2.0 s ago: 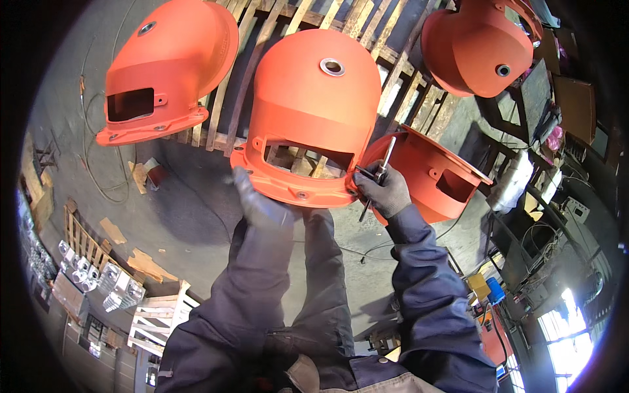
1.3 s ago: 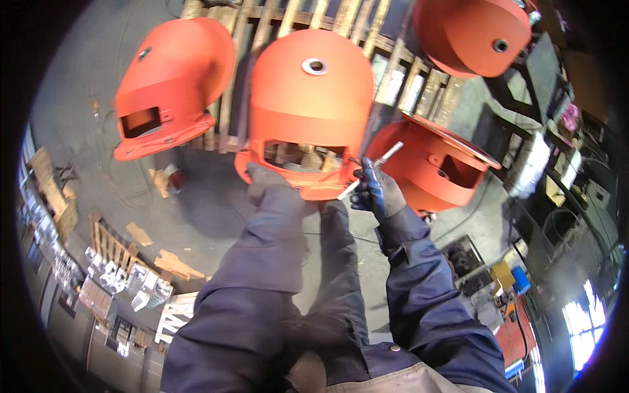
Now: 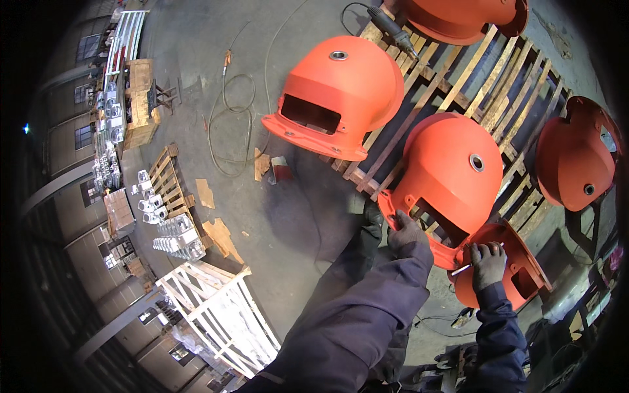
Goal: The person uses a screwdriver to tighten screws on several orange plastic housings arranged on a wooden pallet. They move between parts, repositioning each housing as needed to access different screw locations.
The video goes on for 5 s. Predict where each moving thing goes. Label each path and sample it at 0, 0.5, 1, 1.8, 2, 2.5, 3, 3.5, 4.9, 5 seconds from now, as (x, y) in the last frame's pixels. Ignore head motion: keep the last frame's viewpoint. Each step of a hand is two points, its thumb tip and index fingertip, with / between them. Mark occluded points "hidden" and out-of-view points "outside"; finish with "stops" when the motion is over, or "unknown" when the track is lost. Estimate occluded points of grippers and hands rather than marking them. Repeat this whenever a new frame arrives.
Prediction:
right hand: (478, 259)/(475, 245) (468, 252)/(469, 249) (482, 255)/(491, 245) (484, 254)/(478, 255) (468, 250)/(468, 249) (482, 255)/(475, 252) (475, 261)/(478, 240) (463, 259)/(468, 248) (464, 255)/(466, 248) (470, 260)/(471, 244)

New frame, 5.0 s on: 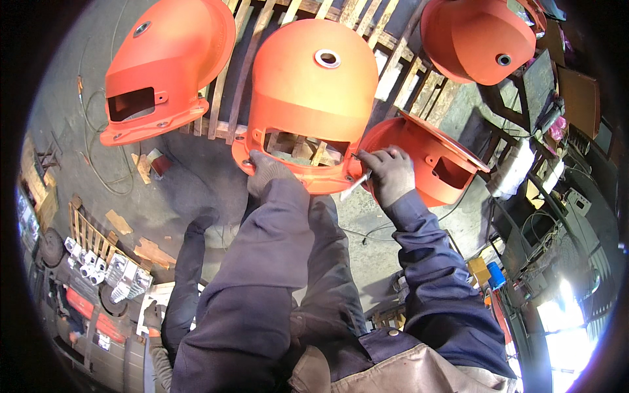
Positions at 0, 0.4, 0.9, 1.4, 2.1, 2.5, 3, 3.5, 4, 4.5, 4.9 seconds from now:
metal T-handle wrench: (369, 174) (372, 172) (373, 172) (368, 169) (370, 164) (372, 169) (367, 177) (366, 167) (371, 170) (392, 173) (365, 234)
right hand: (369, 170)/(363, 152) (374, 158)/(366, 160) (380, 171)/(375, 144) (362, 171)/(362, 152) (361, 167)/(363, 157) (392, 160)/(407, 153) (376, 171)/(363, 153) (360, 167)/(359, 153) (383, 155)/(368, 165) (390, 168)/(383, 156) (354, 230)/(360, 220)

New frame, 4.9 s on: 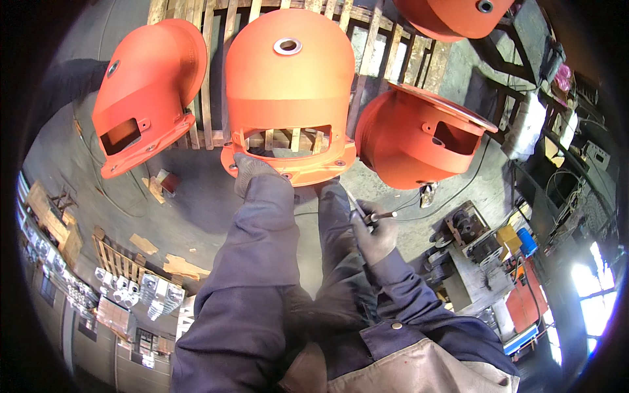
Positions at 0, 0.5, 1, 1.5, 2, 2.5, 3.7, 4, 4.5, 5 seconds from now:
metal T-handle wrench: (369, 219) (337, 278) (340, 290) (324, 301) (293, 300) (254, 290) (106, 275) (98, 267) (117, 263) (151, 196)
left hand: (232, 149)/(247, 160) (232, 146)/(240, 159) (163, 230)/(169, 224) (119, 239)/(125, 241) (103, 239)/(114, 237) (77, 223)/(85, 219) unknown
right hand: (357, 217)/(362, 205) (327, 277)/(331, 268) (341, 283)/(338, 277) (324, 293)/(321, 295) (289, 292)/(289, 296) (249, 281)/(251, 284) (107, 266)/(104, 273) (98, 258)/(96, 261) (113, 253)/(112, 250) (150, 181)/(154, 177)

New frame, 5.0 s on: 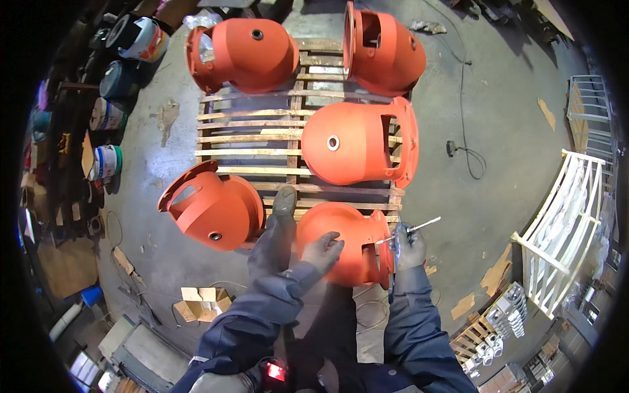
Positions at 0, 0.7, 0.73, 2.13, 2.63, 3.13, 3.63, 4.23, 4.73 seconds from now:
metal T-handle wrench: (408, 231) (398, 190) stops
left hand: (341, 244)/(337, 237) (358, 229)/(355, 216) (358, 230)/(355, 216) (359, 222)/(355, 210) (361, 197)/(357, 186) (375, 180)/(376, 179) (382, 182)/(384, 179) (363, 179)/(361, 174) (380, 188)/(381, 182)
right hand: (398, 228)/(398, 226) (389, 190)/(394, 192) (389, 190)/(394, 192) (399, 183)/(389, 185) (401, 186)/(394, 185) (394, 190)/(381, 197) (388, 198)/(397, 191) (394, 185)/(385, 191) (402, 185)/(387, 188)

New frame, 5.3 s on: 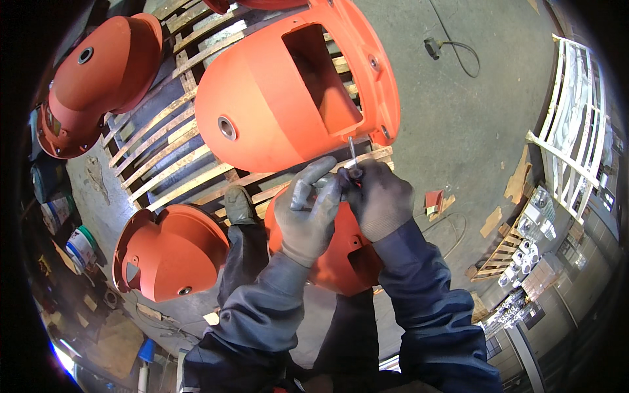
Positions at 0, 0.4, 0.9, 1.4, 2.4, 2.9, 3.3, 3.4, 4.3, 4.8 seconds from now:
metal T-handle wrench: (355, 174) (367, 170) (364, 171) (359, 174) (360, 172) (362, 172) (371, 167) (363, 173) stops
left hand: (332, 184)/(329, 164) (298, 177)/(289, 160) (338, 177)/(338, 163) (335, 172)/(339, 157) (321, 183)/(320, 166) (326, 173)/(332, 160) (302, 173)/(310, 156) (282, 174)/(291, 156) (271, 174)/(274, 159) (333, 160)/(328, 152)
right hand: (351, 177)/(361, 170) (374, 152)/(352, 170) (384, 154)/(352, 168) (356, 180)/(366, 161) (381, 153)/(355, 161) (361, 179)/(381, 162) (358, 159)/(357, 173) (373, 154)/(349, 172) (369, 183)/(394, 155) (381, 177)/(388, 170)

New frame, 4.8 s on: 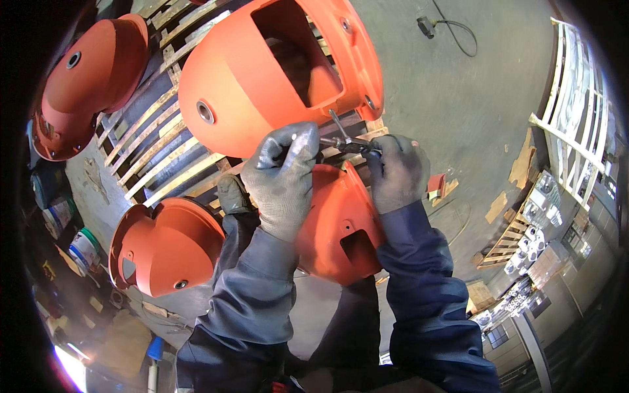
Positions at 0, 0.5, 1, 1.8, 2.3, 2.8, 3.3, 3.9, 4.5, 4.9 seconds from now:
metal T-handle wrench: (349, 145) (348, 145) (345, 148) (360, 131) (360, 150) (352, 121) (346, 150) (349, 152) (364, 142) (354, 145)
left hand: (310, 134)/(305, 127) (307, 132)/(310, 124) (240, 172)/(248, 154) (212, 185)/(219, 172) (204, 179)/(215, 167) (205, 180)/(211, 167) (199, 179)/(205, 167) (202, 182)/(210, 169) (209, 182)/(218, 169) (210, 181)/(218, 169)
right hand: (371, 153)/(377, 146) (359, 158)/(370, 142) (347, 126)/(332, 147) (334, 126)/(352, 138) (370, 139)/(352, 161) (337, 114)/(342, 117) (363, 138)/(384, 123) (339, 142)/(341, 125) (381, 112)/(352, 113) (337, 147)/(333, 123)

